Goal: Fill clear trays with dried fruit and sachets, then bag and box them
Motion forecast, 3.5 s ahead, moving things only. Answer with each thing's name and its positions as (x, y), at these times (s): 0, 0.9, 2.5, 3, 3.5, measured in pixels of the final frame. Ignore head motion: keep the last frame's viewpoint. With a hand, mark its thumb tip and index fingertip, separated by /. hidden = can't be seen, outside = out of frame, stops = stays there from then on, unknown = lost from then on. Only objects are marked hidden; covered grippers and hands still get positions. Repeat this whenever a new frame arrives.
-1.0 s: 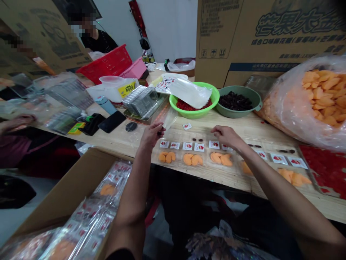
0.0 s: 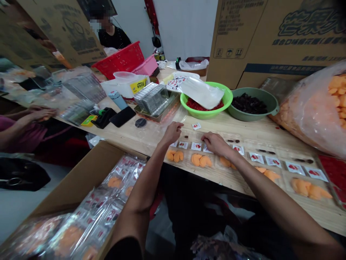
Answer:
left hand: (178, 130)/(183, 127) (177, 136)/(183, 137) (171, 126)/(171, 128) unknown
right hand: (206, 140)/(201, 141) (208, 142)/(203, 142) (194, 154)/(190, 148) (326, 141)/(341, 123) outside

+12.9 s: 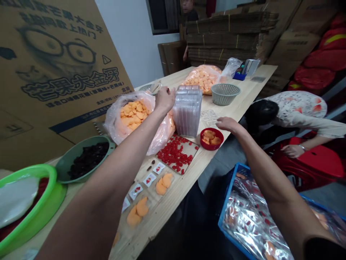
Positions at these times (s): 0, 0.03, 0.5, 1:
left hand: (172, 87)/(171, 88) (172, 87)/(171, 88) (185, 174)/(187, 173) (179, 175)/(180, 174)
right hand: (216, 125)/(214, 123) (218, 129)/(216, 127) (218, 142)/(214, 136) (214, 135)/(215, 132)

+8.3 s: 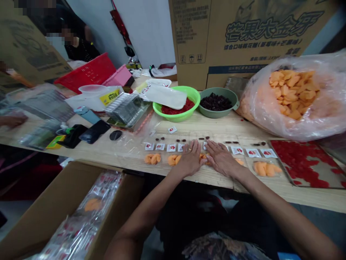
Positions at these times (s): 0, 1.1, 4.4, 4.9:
left hand: (205, 158)/(201, 145) (178, 125)/(176, 124) (141, 141)/(142, 134) (161, 143)/(162, 137)
right hand: (208, 156)/(206, 146) (241, 158)/(233, 147) unknown

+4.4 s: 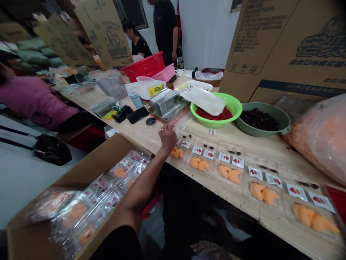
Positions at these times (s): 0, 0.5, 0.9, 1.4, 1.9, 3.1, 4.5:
handful of red dried fruit pieces: hidden hidden hidden (197, 143) (189, 135) (190, 138) (193, 141)
left hand: (174, 134)/(176, 128) (189, 142)/(191, 136) (188, 145)/(190, 138) (176, 128)/(177, 126) (181, 133)/(181, 132) (175, 131)/(179, 130) (176, 134)/(179, 134)

